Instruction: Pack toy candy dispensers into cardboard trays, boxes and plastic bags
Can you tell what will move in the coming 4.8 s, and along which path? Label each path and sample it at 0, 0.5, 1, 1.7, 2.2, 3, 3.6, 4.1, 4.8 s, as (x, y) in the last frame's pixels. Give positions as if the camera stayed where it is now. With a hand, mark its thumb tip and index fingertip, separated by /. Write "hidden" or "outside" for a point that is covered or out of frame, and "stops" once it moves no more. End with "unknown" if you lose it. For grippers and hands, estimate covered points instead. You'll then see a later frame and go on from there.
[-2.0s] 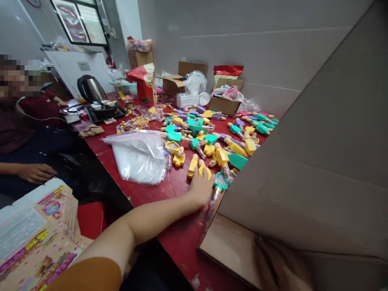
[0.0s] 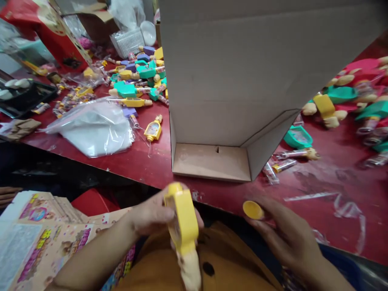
yellow capybara candy dispenser: (182, 220) (189, 206) (199, 261) (202, 270) (198, 251) (206, 216) (217, 251) (200, 190) (184, 135)
clear candy tube with yellow cap: (257, 212) (242, 214) (226, 270) (224, 277) (222, 256) (238, 267) hidden hidden hidden
left hand: (174, 215)/(192, 199) (195, 223)/(197, 201) outside/(202, 272) outside/(200, 267) (204, 272)/(198, 246) (212, 230)/(211, 208) (225, 280)/(219, 239) (211, 180)/(212, 171) (215, 176)/(217, 168)
right hand: (250, 214)/(243, 200) (244, 218)/(235, 204) (224, 282)/(226, 279) (217, 281)/(231, 280) (221, 264)/(233, 258) (224, 196)/(196, 207) (228, 247)/(208, 214) unknown

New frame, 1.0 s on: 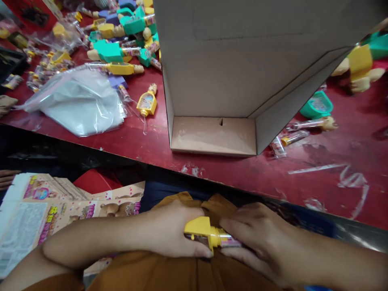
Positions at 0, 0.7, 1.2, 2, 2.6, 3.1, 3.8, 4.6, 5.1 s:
yellow capybara candy dispenser: (199, 231) (201, 237) (198, 222) (206, 190) (218, 224) (201, 165) (182, 103) (182, 97) (182, 97)
yellow capybara candy dispenser: (147, 103) (147, 103) (147, 103) (147, 103) (147, 103) (147, 103) (147, 103) (147, 103) (134, 87)
clear candy tube with yellow cap: (226, 238) (222, 242) (221, 225) (237, 235) hidden hidden hidden hidden hidden
left hand: (212, 261)/(202, 240) (208, 254)/(199, 234) (204, 239)/(198, 218) (212, 203)/(212, 184) (226, 251)/(219, 212) (213, 155)/(214, 146) (217, 151)/(219, 143) (184, 150)/(201, 140) unknown
right hand: (224, 250)/(225, 246) (216, 247)/(229, 245) (221, 234)/(232, 227) (230, 169)/(196, 183) (230, 220)/(209, 189) unknown

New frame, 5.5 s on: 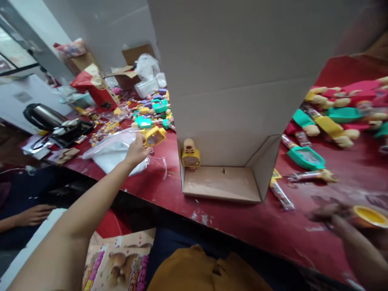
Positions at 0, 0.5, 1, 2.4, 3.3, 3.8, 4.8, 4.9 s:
yellow capybara candy dispenser: (154, 137) (200, 256) outside (210, 283) (210, 280) (263, 205) (192, 167) (192, 167)
clear candy tube with yellow cap: (270, 213) (218, 249) outside outside outside (221, 198) hidden hidden
left hand: (149, 146)/(147, 139) (197, 275)/(215, 271) outside outside/(200, 269) (169, 218)/(166, 233) (195, 225)/(198, 219) (165, 184)/(169, 181) (159, 163)/(164, 161)

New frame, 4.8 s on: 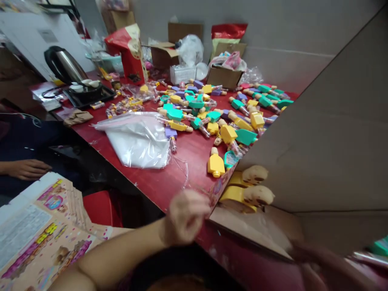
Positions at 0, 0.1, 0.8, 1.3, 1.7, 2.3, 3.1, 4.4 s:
yellow capybara candy dispenser: (216, 165) (216, 165) (200, 179) (177, 201) outside outside outside outside
clear candy tube with yellow cap: (370, 259) (370, 259) (370, 259) (361, 249) outside outside outside outside
left hand: (204, 207)/(213, 207) (196, 172)/(202, 171) unknown

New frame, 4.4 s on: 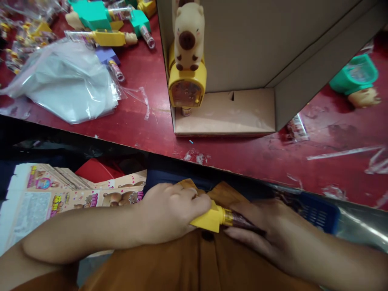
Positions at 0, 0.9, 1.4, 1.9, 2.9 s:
yellow capybara candy dispenser: (206, 217) (206, 206) (222, 191) (242, 109) hidden
clear candy tube with yellow cap: (241, 221) (234, 211) (206, 159) (187, 123) hidden
left hand: (201, 220)/(201, 206) (199, 207)/(198, 195) (211, 205)/(213, 175) (177, 131)/(175, 127) (174, 125)/(172, 125)
right hand: (227, 227)/(235, 231) (219, 213)/(234, 220) (236, 196)/(226, 180) (214, 126)/(216, 128) unknown

